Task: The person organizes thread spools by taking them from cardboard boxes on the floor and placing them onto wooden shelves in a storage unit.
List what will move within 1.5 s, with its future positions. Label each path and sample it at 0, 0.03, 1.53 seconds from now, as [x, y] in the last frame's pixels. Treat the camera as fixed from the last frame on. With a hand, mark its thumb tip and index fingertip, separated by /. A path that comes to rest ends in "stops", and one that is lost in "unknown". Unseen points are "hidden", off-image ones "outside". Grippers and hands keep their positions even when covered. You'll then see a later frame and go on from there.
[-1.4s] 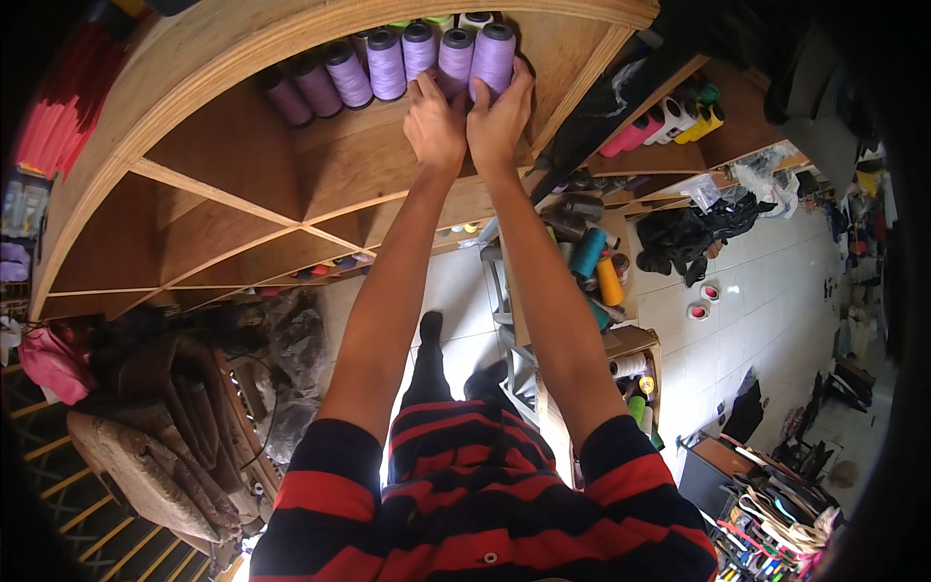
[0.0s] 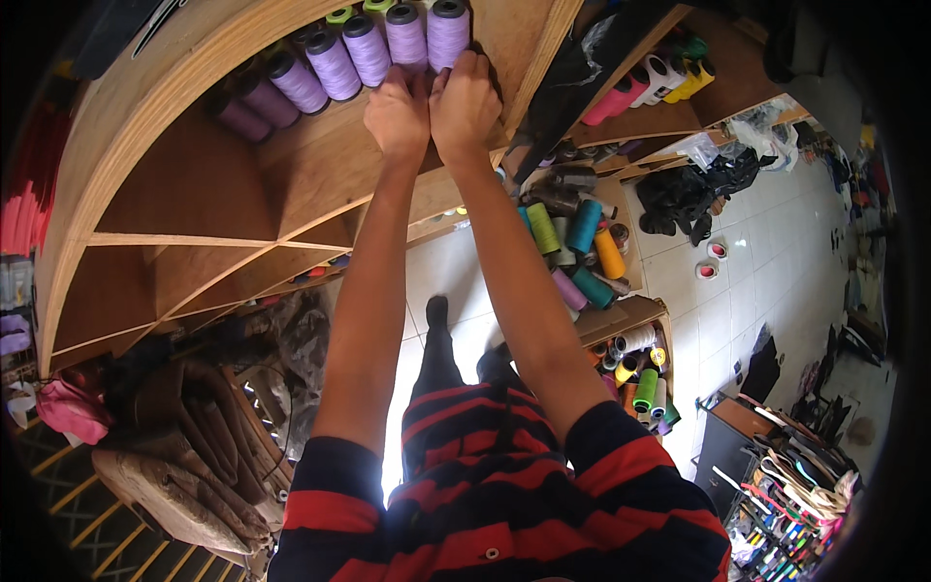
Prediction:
left hand: [422, 74]/[407, 83] [422, 75]/[406, 83] [357, 189]/[380, 187]
right hand: [445, 80]/[457, 69] [444, 80]/[457, 68] [428, 167]/[432, 127]

